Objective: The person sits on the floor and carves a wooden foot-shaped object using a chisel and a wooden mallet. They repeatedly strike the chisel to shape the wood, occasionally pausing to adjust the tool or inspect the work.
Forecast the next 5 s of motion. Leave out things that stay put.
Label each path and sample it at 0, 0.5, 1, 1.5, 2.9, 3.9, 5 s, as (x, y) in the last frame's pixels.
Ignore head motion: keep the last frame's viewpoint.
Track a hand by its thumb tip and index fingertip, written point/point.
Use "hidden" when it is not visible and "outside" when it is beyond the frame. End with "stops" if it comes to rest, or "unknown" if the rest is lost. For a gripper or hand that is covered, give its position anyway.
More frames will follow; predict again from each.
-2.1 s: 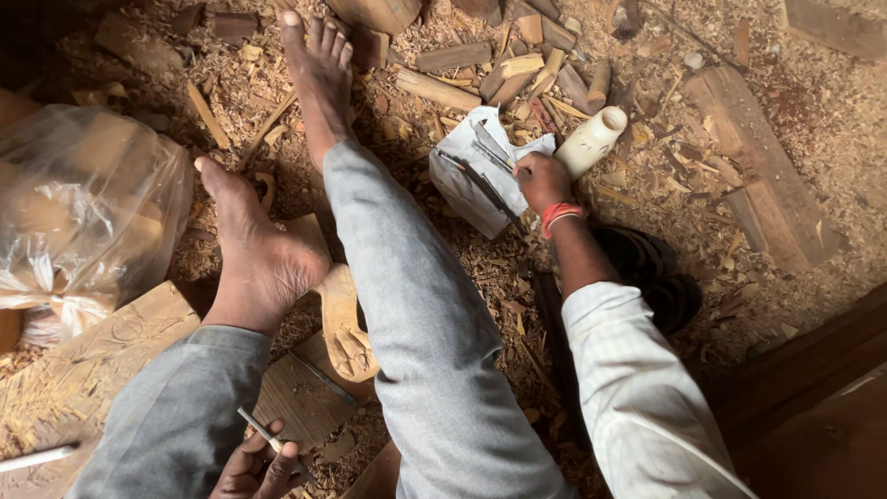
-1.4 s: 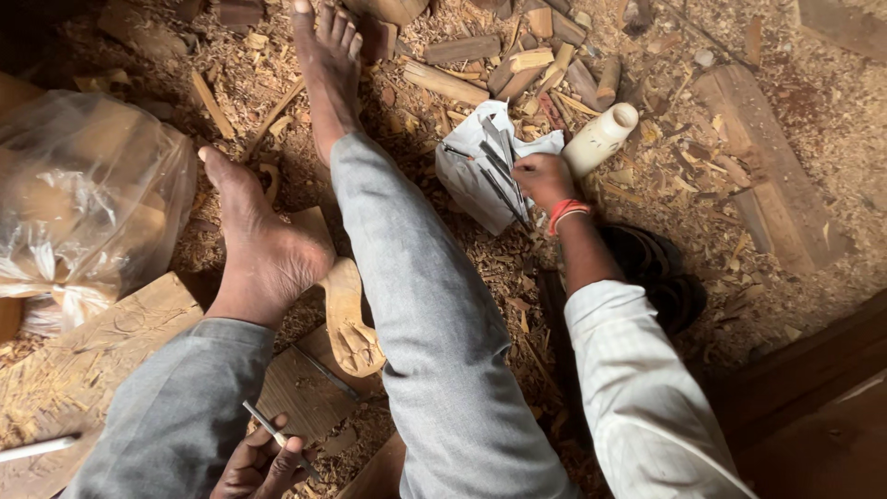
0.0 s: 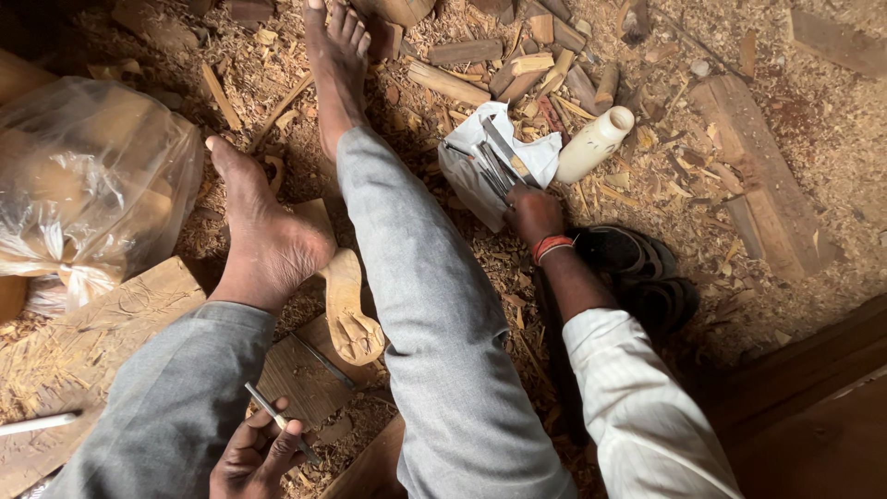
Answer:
small metal chisel: (279, 420) (278, 421) (275, 394) (214, 467) (230, 416) (183, 409) (304, 371)
pair of thin metal carving rods: hidden (517, 176) (425, 234) (259, 340) (55, 382) stops
left hand: (292, 427)/(285, 411) (291, 429)/(284, 410) (292, 418)/(286, 392) (227, 476)/(243, 464) (244, 222)/(252, 229) (179, 345)/(196, 328) (326, 369)/(308, 360)
right hand: (505, 215)/(511, 200) (521, 190)/(520, 175) (575, 202)/(567, 190) (267, 410)/(256, 398) (39, 241)/outside (113, 181)/(107, 158) (599, 367)/(596, 339)

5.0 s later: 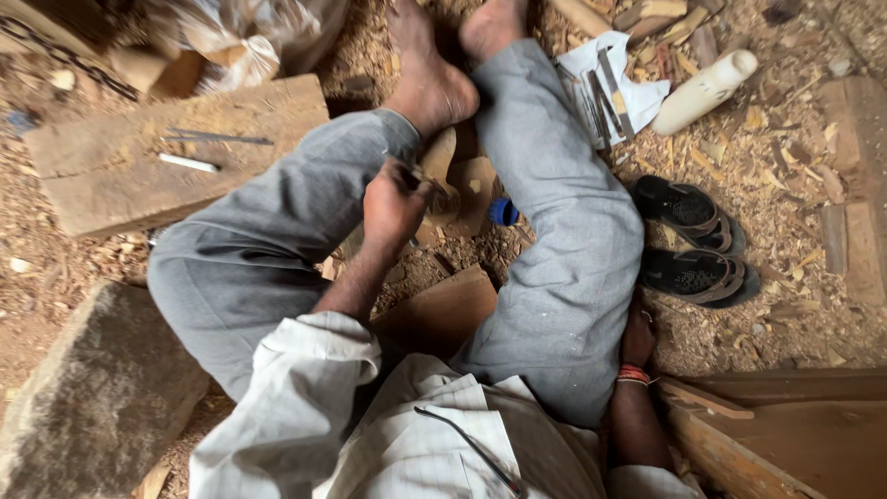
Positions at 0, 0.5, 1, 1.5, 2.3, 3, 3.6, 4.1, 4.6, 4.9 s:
small metal chisel: (409, 177) (398, 179) (429, 156) (449, 146) (479, 130) (447, 136) (450, 147) (433, 142) (427, 133) (429, 125)
dark wooden mallet stick: hidden hidden (772, 175) (490, 129) (533, 149) (617, 190) (593, 191) (591, 193) (602, 184) (669, 167)
left hand: (428, 183)/(415, 170) (421, 179)/(409, 178) (432, 187)/(416, 149) (438, 178)/(439, 150) (456, 159)/(455, 143) outside outside outside (421, 31)/outside (431, 97)/(403, 54)
right hand: (634, 306)/(640, 283) (627, 304)/(629, 289) (679, 242)/(699, 229) (526, 193)/(537, 137) (563, 213)/(583, 155) (596, 249)/(614, 206) (574, 246)/(590, 207) (572, 247)/(588, 210) (584, 246)/(603, 206) (630, 257)/(640, 218)

